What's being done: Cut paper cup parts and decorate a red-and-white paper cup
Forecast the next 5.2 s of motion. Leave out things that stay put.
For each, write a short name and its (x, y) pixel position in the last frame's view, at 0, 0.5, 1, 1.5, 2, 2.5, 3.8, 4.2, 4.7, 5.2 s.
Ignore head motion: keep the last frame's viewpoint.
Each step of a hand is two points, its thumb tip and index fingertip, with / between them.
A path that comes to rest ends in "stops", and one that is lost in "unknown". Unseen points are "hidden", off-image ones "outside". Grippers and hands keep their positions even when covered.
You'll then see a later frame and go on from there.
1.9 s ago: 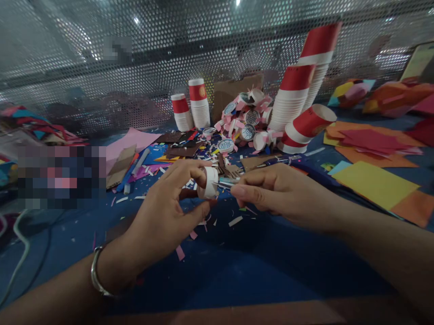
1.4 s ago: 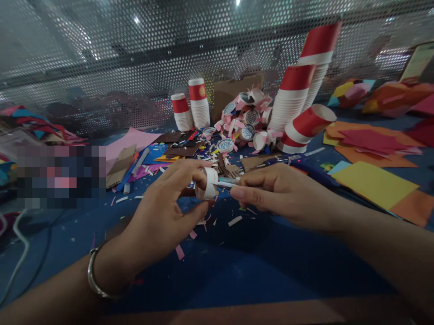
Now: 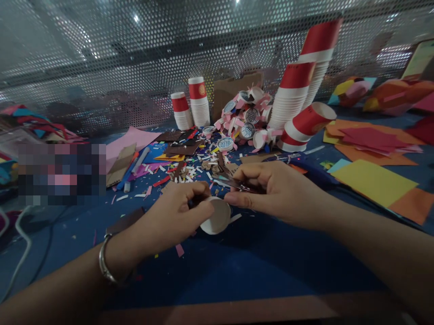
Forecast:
white paper cup bottom: (215, 216) (217, 212) (217, 214) (218, 218) (219, 217) (216, 202) (213, 201) (215, 203) (215, 205) (213, 208)
small metal snips: (241, 185) (239, 187) (243, 186) (242, 188) (239, 179) (234, 170) (230, 188) (230, 190) stops
left hand: (211, 203)/(209, 212) (227, 201)/(220, 202) (231, 203)/(222, 208) (232, 210)/(223, 211) (231, 216)/(225, 213) (223, 192)/(220, 194) (223, 195)/(212, 200) (225, 196)/(214, 204) (224, 200)/(215, 203) (223, 209)/(213, 209)
right hand: (221, 202)/(237, 198) (223, 202)/(228, 199) (223, 207)/(233, 203) (224, 205)/(230, 202) (224, 208)/(231, 201) (227, 185)/(236, 192) (225, 198)/(251, 207) (223, 200)/(244, 207) (223, 199)/(246, 207) (222, 201)/(251, 209)

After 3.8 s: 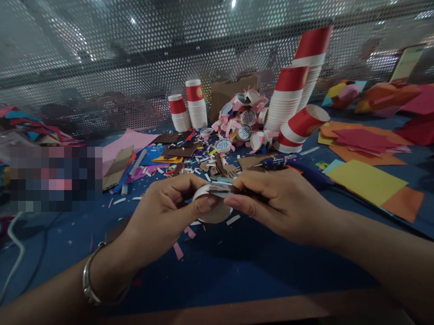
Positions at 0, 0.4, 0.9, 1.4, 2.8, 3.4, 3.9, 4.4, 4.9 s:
white paper cup bottom: (212, 203) (214, 205) (214, 207) (213, 210) (208, 212) (206, 202) (206, 206) (208, 208) (213, 197)
small metal snips: (229, 190) (229, 192) (229, 191) (228, 194) (224, 192) (220, 185) (219, 189) (221, 183) (234, 181)
left hand: (222, 197)/(211, 202) (224, 198)/(213, 206) (223, 201)/(214, 205) (222, 210)/(212, 211) (221, 205)/(210, 208) (219, 192)/(213, 196) (219, 195)/(213, 202) (222, 200)/(218, 202) (222, 202)/(216, 191)
right hand: (224, 200)/(249, 208) (222, 202)/(243, 208) (222, 201)/(244, 209) (222, 203)/(250, 211) (219, 196)/(244, 213) (218, 186)/(248, 207) (217, 192)/(244, 209) (217, 188)/(243, 199) (217, 195)/(228, 196)

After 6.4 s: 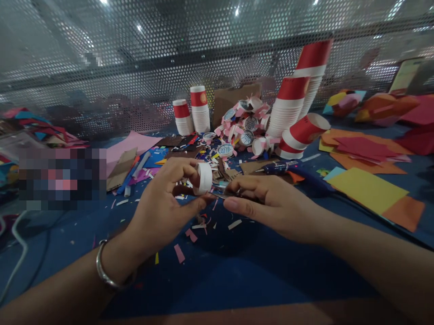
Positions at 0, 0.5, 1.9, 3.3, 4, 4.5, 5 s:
white paper cup bottom: (203, 179) (206, 180) (208, 186) (218, 218) (219, 224) (218, 207) (214, 199)
small metal snips: (223, 196) (222, 196) (226, 191) (243, 195) (240, 192) (241, 180) (232, 191)
left hand: (213, 197)/(200, 188) (212, 201)/(202, 194) (208, 204)/(201, 198) (226, 214)/(218, 227) (234, 220)/(227, 222) (232, 201)/(226, 203) (224, 200)/(219, 200)
right hand: (220, 203)/(228, 208) (221, 204)/(240, 216) (226, 200)/(244, 212) (220, 210)/(238, 208) (223, 220)/(236, 212) (227, 193)/(239, 199) (226, 201)/(234, 204)

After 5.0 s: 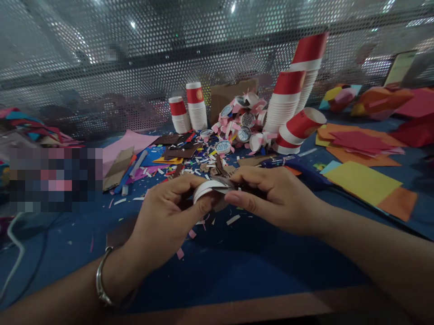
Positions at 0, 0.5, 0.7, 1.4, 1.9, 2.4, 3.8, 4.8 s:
white paper cup bottom: (212, 195) (214, 203) (213, 205) (211, 208) (210, 205) (204, 203) (205, 205) (213, 224)
small metal snips: (229, 187) (231, 191) (231, 191) (230, 176) (223, 182) (220, 191) stops
left hand: (221, 196)/(217, 196) (222, 203)/(216, 211) (224, 202)/(213, 211) (224, 205)/(219, 207) (220, 193)/(222, 197) (216, 192)/(214, 200) (216, 197)/(216, 206) (225, 211)/(220, 224)
right hand: (223, 196)/(231, 199) (223, 203)/(245, 209) (223, 202)/(249, 209) (226, 180)/(250, 197) (219, 187)/(235, 200) (220, 195)/(230, 205) (223, 195)/(242, 208) (214, 203)/(231, 208)

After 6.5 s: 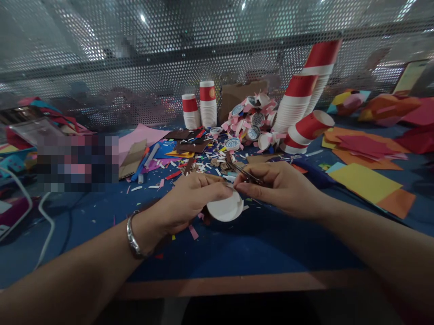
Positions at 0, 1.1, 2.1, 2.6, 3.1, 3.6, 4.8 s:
white paper cup bottom: (225, 203) (219, 202) (218, 187) (221, 196) (205, 176) (202, 174) (202, 174)
small metal snips: (247, 175) (253, 164) (242, 195) (242, 195) (248, 177) (282, 151) (289, 141)
dark brown paper square: (146, 207) (146, 207) (146, 207) (146, 207) (146, 207) (146, 207) (148, 232)
left hand: (235, 192)/(230, 205) (232, 179)/(223, 203) (247, 189)/(223, 187) (248, 203)/(239, 198) (220, 160)/(217, 179) (190, 154)/(189, 157) (148, 225)/(147, 208)
right hand: (232, 192)/(234, 190) (246, 175)/(254, 183) (234, 199)/(234, 201) (234, 197)/(233, 198) (246, 185)/(248, 187) (264, 153)/(268, 160) (273, 143)/(277, 153)

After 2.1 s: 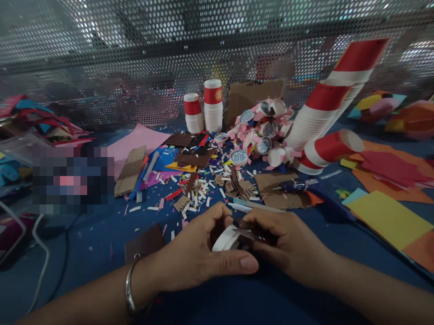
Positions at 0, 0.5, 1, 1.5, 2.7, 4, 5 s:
white paper cup bottom: (227, 240) (230, 248) (211, 215) (208, 212) stops
small metal snips: (252, 235) (252, 238) (260, 214) (304, 191) (313, 180) (283, 202) (284, 194)
dark brown paper square: (144, 246) (144, 246) (144, 246) (144, 246) (149, 264) hidden (178, 200)
left hand: (264, 261)/(233, 234) (265, 273)/(250, 249) (231, 202)/(225, 215) (194, 182)/(193, 180) (149, 255)/(148, 232) unknown
right hand: (243, 240)/(243, 241) (244, 240)/(242, 240) (257, 223)/(259, 227) (281, 191)/(284, 195) (294, 182)/(295, 187) (267, 205)/(268, 205) (263, 201)/(266, 207)

